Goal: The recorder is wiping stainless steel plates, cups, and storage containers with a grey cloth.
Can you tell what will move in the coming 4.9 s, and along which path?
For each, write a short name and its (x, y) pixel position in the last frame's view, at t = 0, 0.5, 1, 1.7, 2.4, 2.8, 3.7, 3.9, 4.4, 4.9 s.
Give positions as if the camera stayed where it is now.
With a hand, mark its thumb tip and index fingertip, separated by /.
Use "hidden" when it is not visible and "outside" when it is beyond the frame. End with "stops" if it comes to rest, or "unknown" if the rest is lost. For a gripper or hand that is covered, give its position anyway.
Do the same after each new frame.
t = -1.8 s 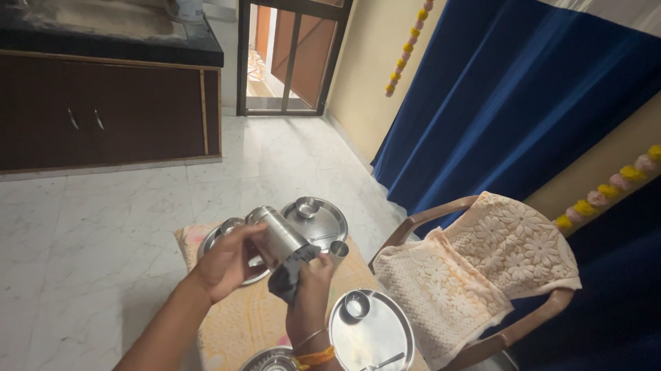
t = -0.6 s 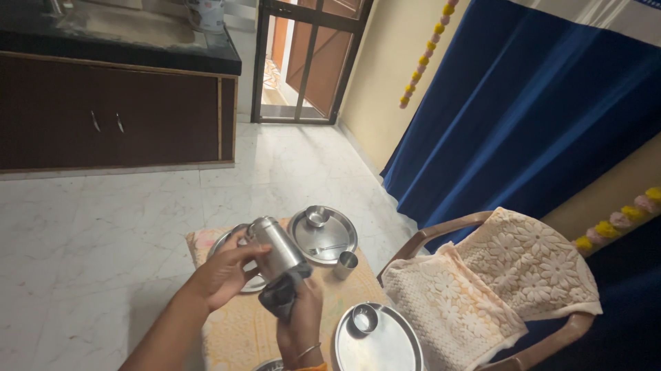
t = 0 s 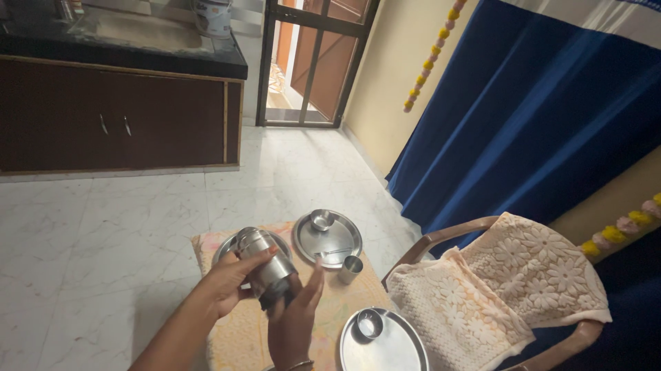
stainless steel tumbler: (266, 263) (267, 255) (255, 239) (258, 270) (260, 267) (261, 249) (270, 258) (272, 260) (265, 255) (263, 249)
grey cloth: (277, 294) (283, 301) (293, 284) (297, 255) (289, 264) (267, 282) (272, 268) (309, 252) (283, 272) (285, 274)
left hand: (272, 250)/(266, 248) (262, 261)/(256, 220) (228, 224)/(246, 216) (253, 231)/(269, 233) (255, 231)/(271, 224) (247, 220)/(257, 212) (262, 239)/(278, 232) (254, 224)/(266, 219) (265, 228)/(260, 238) (233, 221)/(248, 222)
right hand: (282, 296)/(322, 261) (296, 276)/(279, 264) (318, 280)/(321, 250) (301, 267)/(316, 224) (305, 276)/(302, 235) (261, 307)/(254, 283) (253, 285)/(292, 246) (299, 254)/(320, 228) (274, 282)/(298, 248) (271, 278)/(302, 247)

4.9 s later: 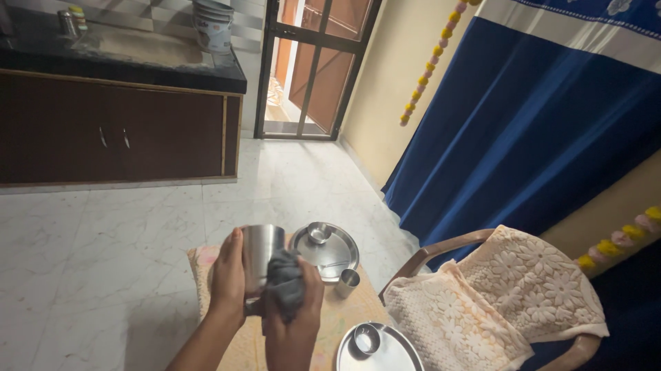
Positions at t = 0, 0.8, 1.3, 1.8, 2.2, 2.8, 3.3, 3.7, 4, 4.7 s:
stainless steel tumbler: (262, 260) (250, 261) (263, 271) (252, 262) (253, 287) (243, 267) (250, 286) (248, 280) (247, 275) (245, 260)
grey cloth: (284, 284) (282, 289) (301, 253) (260, 281) (293, 271) (259, 293) (268, 288) (276, 291) (264, 284) (274, 283)
left hand: (233, 232)/(247, 233) (230, 231)/(250, 237) (248, 237)/(272, 243) (239, 244)/(266, 251) (230, 256)/(253, 256) (222, 254)/(253, 261) (234, 271)/(257, 271) (230, 264)/(255, 267) (246, 269)/(274, 274) (226, 249)/(254, 243)
right hand: (270, 289)/(301, 258) (272, 289)/(294, 264) (292, 252)/(314, 225) (243, 301)/(265, 254) (283, 267)/(303, 241) (245, 327)/(248, 284) (261, 304)/(263, 273) (280, 320)/(284, 271) (263, 308)/(254, 265) (269, 304)/(282, 261)

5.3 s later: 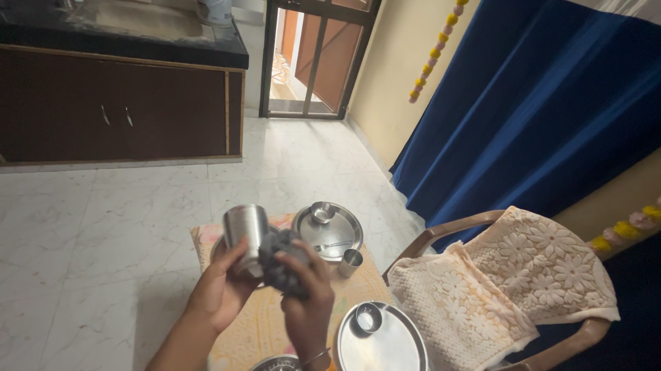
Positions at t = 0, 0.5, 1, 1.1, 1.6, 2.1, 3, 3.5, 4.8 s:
stainless steel tumbler: (246, 238) (263, 257) (235, 245) (238, 242) (252, 247) (260, 248) (264, 263) (251, 241) (244, 275)
grey cloth: (283, 262) (315, 246) (254, 261) (250, 265) (263, 272) (267, 291) (292, 244) (247, 282) (278, 298)
left hand: (241, 241)/(246, 223) (246, 252)/(257, 240) (212, 222)/(238, 231) (215, 224)/(245, 229) (233, 221)/(250, 230) (241, 230)/(254, 226) (252, 252)/(271, 253) (234, 234)/(246, 239) (255, 285)/(232, 256)
right hand: (292, 295)/(282, 256) (311, 249)/(340, 225) (260, 289)/(250, 251) (262, 289)/(248, 254) (265, 280)/(294, 236) (277, 268)/(271, 260) (278, 259)/(300, 227) (246, 308)/(242, 280) (278, 303)/(282, 283)

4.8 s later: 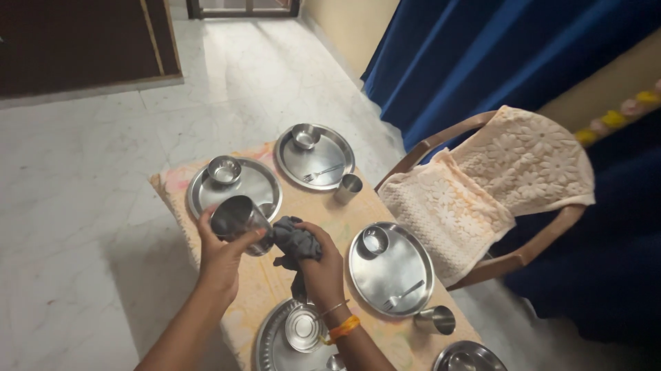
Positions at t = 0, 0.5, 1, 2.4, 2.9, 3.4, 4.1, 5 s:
stainless steel tumbler: (243, 225) (261, 225) (276, 230) stops
grey cloth: (294, 244) (297, 249) (310, 247) (288, 277) (270, 283) (261, 283) (276, 275) (276, 275)
left hand: (261, 234)/(219, 205) (277, 240)/(250, 207) (287, 241)/(269, 214) (280, 252)/(259, 222) (247, 271)/(227, 249) (242, 282)/(233, 264) (175, 277)/(154, 259) outside
right hand: (296, 250)/(296, 226) (302, 252)/(298, 233) (318, 256)/(308, 234) (291, 290)/(280, 264) (277, 309)/(262, 286) (259, 307)/(252, 284) (206, 274)/(211, 249) outside

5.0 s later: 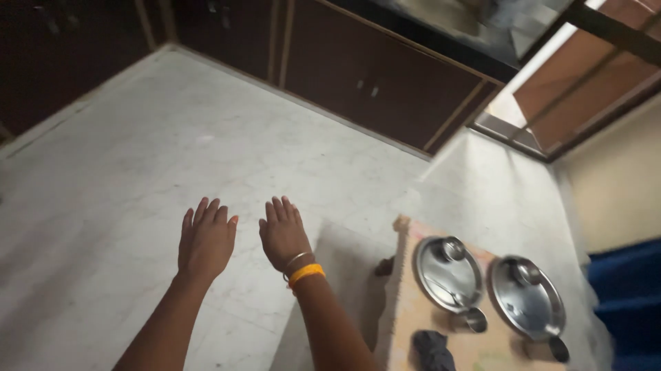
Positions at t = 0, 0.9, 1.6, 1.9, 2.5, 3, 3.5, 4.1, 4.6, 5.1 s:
left hand: (236, 220)/(223, 210) (102, 157)/(82, 153) outside outside outside outside outside outside outside outside
right hand: (262, 222)/(270, 203) (125, 148)/(123, 124) outside outside outside outside outside outside outside outside

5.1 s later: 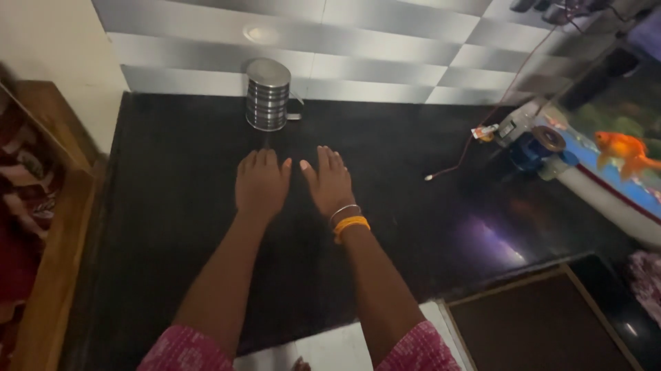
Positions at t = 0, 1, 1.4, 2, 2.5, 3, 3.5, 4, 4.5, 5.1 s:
ribbed steel jug with handle: (268, 96) (268, 96) (274, 98) (279, 96) (328, 146) (443, 190) (545, 241) outside outside hidden
left hand: (288, 161)/(270, 153) (275, 120)/(229, 94) (294, 110)/(244, 73) (300, 108)/(262, 66) (345, 162)/(316, 113) (454, 209)/(440, 158) (545, 260)/(545, 207) outside outside unknown
right hand: (302, 164)/(322, 146) (284, 117)/(308, 102) (289, 112)/(302, 103) (305, 107)/(307, 99) (371, 160)/(352, 169) (474, 216)/(462, 221) (575, 285)/(558, 288) outside outside unknown

